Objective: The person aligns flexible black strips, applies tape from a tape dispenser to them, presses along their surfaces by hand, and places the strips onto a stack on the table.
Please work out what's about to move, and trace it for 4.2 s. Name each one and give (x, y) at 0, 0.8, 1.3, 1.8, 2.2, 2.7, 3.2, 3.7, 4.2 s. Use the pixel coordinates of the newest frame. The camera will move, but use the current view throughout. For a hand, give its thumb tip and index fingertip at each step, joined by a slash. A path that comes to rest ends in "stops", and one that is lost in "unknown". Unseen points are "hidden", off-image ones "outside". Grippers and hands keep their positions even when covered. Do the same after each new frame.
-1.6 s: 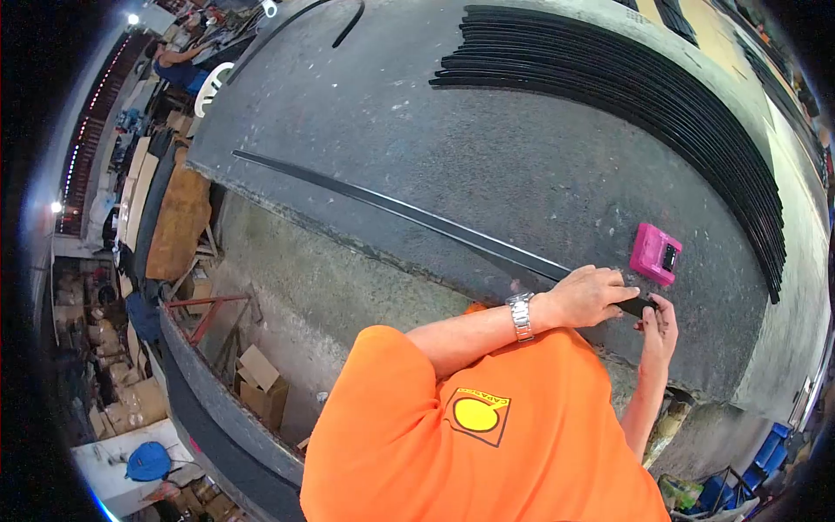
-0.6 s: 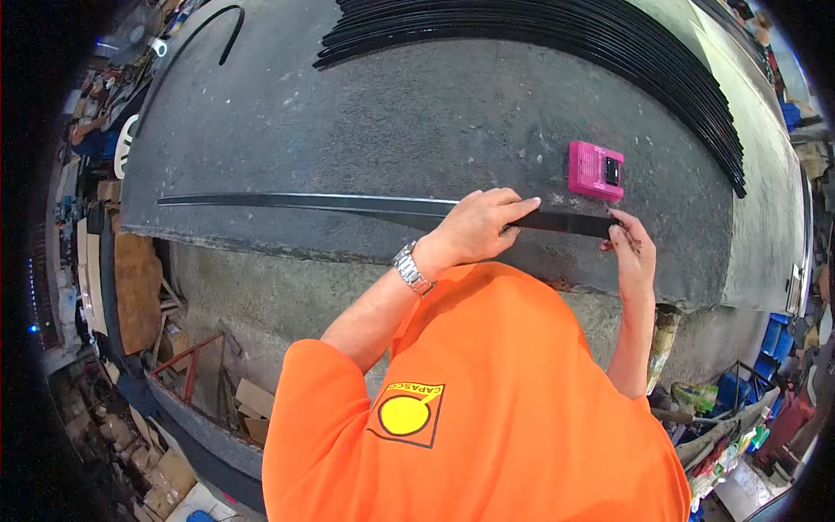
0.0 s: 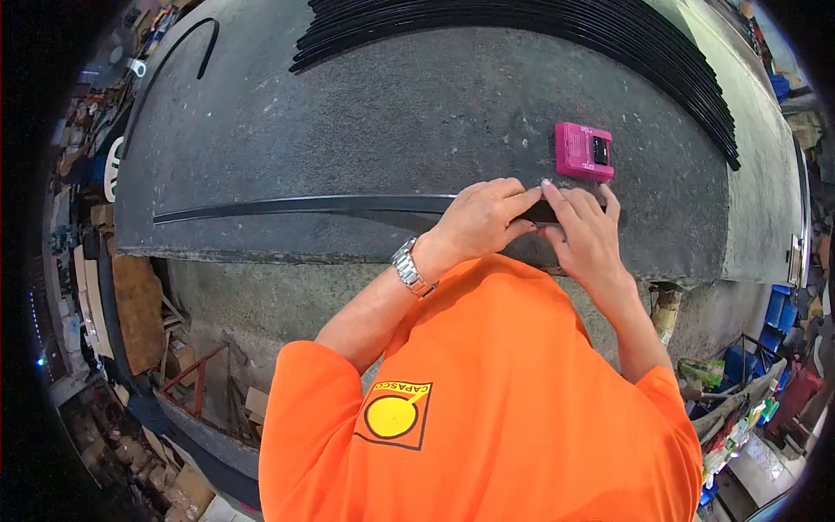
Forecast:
long flexible black strip: (372, 204) (484, 226) (478, 221) (411, 182) (419, 155) (446, 145) (469, 136) (595, 143) (644, 160)
left hand: (529, 229)/(543, 194) (351, 229)/(359, 200) (207, 217)/(205, 189) (481, 188)/(504, 168) (475, 146)/(499, 131) (503, 134)/(529, 122) (524, 136)/(546, 128) (586, 144)/(587, 136) (596, 147)/(590, 136)
right hand: (552, 229)/(549, 189) (732, 291)/(734, 278) (688, 274)/(688, 256) (560, 192)/(557, 181) (544, 150)/(542, 145) (573, 146)/(572, 143) (569, 148)/(568, 144) (661, 174)/(659, 166) (733, 227)/(733, 222)

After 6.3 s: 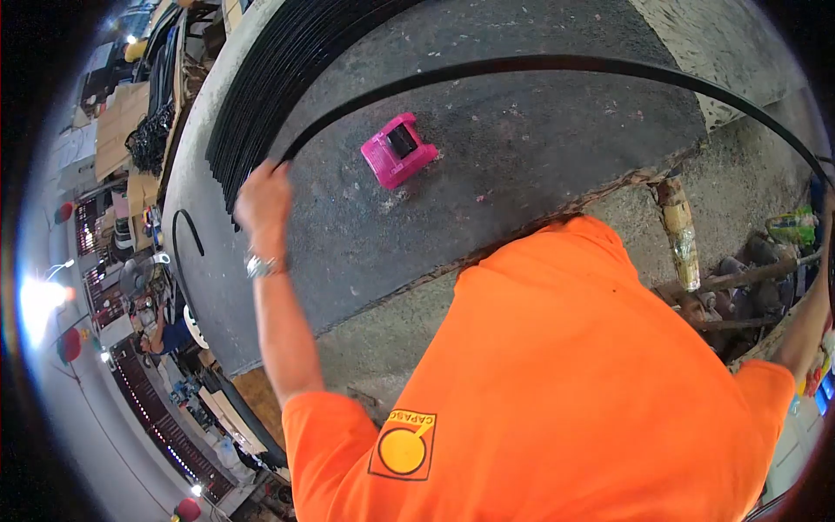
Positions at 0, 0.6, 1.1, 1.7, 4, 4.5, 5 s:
long flexible black strip: (574, 63) (255, 261) (274, 253) (327, 206) hidden hidden (619, 86)
left hand: (263, 184)/(255, 190) (215, 413)/(217, 418) (229, 415)/(231, 422) (244, 364)/(244, 371) unknown

